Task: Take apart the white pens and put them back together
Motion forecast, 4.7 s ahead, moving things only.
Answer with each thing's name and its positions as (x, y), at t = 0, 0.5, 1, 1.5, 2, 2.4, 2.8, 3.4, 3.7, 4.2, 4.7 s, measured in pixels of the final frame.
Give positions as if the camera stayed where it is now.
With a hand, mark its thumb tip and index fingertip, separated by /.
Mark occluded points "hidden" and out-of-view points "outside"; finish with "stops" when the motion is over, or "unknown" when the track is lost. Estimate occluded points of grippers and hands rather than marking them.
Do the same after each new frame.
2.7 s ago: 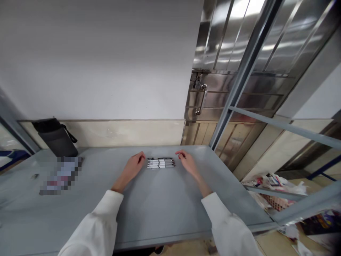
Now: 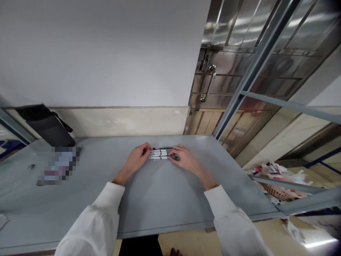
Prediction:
white pen with grey grip: (162, 158) (162, 157) (163, 153) stops
left hand: (150, 149)/(152, 152) (151, 151)/(154, 152) (159, 154)/(162, 152) (161, 154)/(163, 152) (161, 151)/(162, 152) (160, 151)/(162, 153) (161, 152)/(161, 155) (160, 151)/(162, 153) (159, 150)/(162, 151) (159, 149)/(158, 157) (158, 149)/(155, 158)
right hand: (171, 158)/(169, 159) (170, 158)/(168, 158) (171, 152)/(169, 153) (176, 152)/(172, 155) (175, 150)/(171, 154) (173, 148)/(170, 153) (173, 148)/(170, 153) (174, 149)/(171, 154) (178, 151)/(171, 154) (175, 148)/(171, 154) (172, 148)/(170, 153)

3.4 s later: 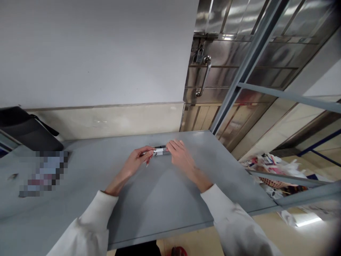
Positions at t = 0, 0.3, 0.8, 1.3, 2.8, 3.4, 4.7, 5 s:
grey pen grip tip: hidden hidden hidden hidden (169, 149) (168, 150) (178, 141) (177, 141)
left hand: (154, 151)/(156, 153) (153, 151)/(157, 150) (153, 149)/(152, 157) (152, 149)/(149, 158) (154, 150)/(157, 150) (153, 149)/(156, 150) (149, 147)/(152, 146) (150, 147)/(152, 146)
right hand: (169, 148)/(166, 153) (174, 149)/(167, 153) (170, 147)/(167, 153) (167, 147)/(165, 152) (165, 149)/(164, 149) (165, 147)/(163, 148) (176, 141)/(174, 142) (177, 140)/(174, 142)

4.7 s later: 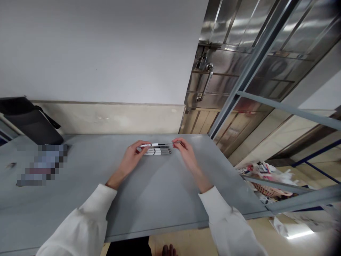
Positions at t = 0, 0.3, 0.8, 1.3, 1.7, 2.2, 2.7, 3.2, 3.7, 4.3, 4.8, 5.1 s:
thin black ink refill: (164, 144) (164, 144) (167, 142) (172, 136) (167, 138) (168, 138) (167, 138) (171, 137) (171, 141) (171, 144) (166, 147) (165, 147)
grey pen grip tip: (176, 142) (176, 142) (175, 145) (184, 141) (183, 142) (183, 142) (183, 142) hidden hidden hidden (172, 151) (172, 151)
right hand: (175, 142)/(173, 142) (176, 141)/(173, 143) (176, 139)/(173, 146) (179, 138)/(178, 138) (179, 139)/(177, 139) (179, 139)/(177, 138) (178, 139)/(177, 139) (184, 136)/(180, 143) (185, 136)/(182, 149) (184, 136)/(181, 150) (171, 142)/(170, 153) (175, 139)/(169, 152)

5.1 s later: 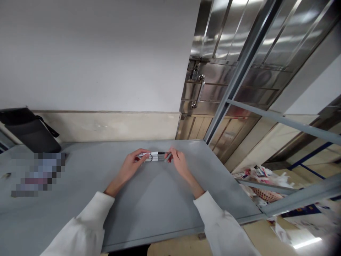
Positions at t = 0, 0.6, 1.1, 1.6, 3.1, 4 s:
grey pen grip tip: (168, 156) (173, 148) (172, 148) (165, 152) (163, 156) (163, 157)
right hand: (171, 146)/(166, 158) (172, 149)/(171, 147) (171, 149)/(169, 148) (165, 153)/(162, 151) (164, 152)/(160, 153) (165, 151)/(161, 155)

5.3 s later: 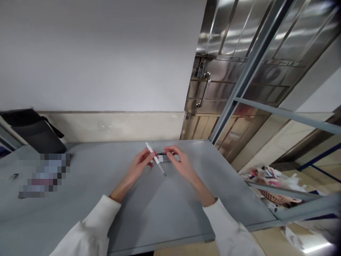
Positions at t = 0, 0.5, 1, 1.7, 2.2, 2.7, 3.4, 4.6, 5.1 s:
white pen with grey grip: (156, 159) (161, 150) (179, 146) (181, 146) (181, 146) (184, 144) (156, 156) (159, 178) (159, 180)
left hand: (155, 152)/(157, 156) (153, 152)/(157, 160) (147, 149)/(152, 156) (151, 152)/(155, 159) (151, 153)/(155, 160) (151, 153)/(155, 160) (158, 158)/(157, 156) (149, 180)/(150, 178) (149, 184)/(150, 181)
right hand: (167, 152)/(163, 151) (168, 136)/(165, 142) (190, 131)/(190, 141) (191, 133)/(188, 139) (193, 132)/(190, 139) (197, 132)/(193, 138) (158, 156)/(159, 157) (169, 178)/(168, 178) (169, 180)/(169, 180)

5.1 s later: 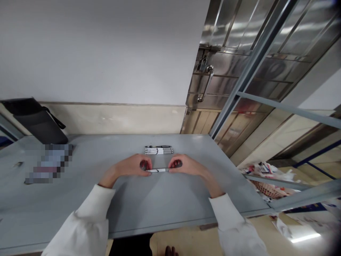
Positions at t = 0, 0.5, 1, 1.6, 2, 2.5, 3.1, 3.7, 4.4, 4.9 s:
white pen with grey grip: (159, 153) (159, 153) (159, 153) (160, 153) (160, 154) (159, 155) (159, 156) (160, 156) (162, 141) (161, 144)
left hand: (150, 174)/(151, 172) (152, 169)/(153, 167) (150, 155)/(154, 155) (151, 156)/(155, 155) (151, 156)/(155, 155) (151, 157)/(155, 156) (154, 158)/(154, 157) (154, 157)/(154, 156) (157, 142)/(159, 142) (154, 141)/(151, 150)
right hand: (170, 170)/(169, 170) (169, 164)/(169, 166) (172, 154)/(170, 152) (172, 155)/(169, 154) (171, 154)/(169, 154) (170, 155)/(169, 154) (170, 155)/(169, 155) (171, 155)/(170, 155) (172, 143)/(168, 146) (172, 145)/(166, 148)

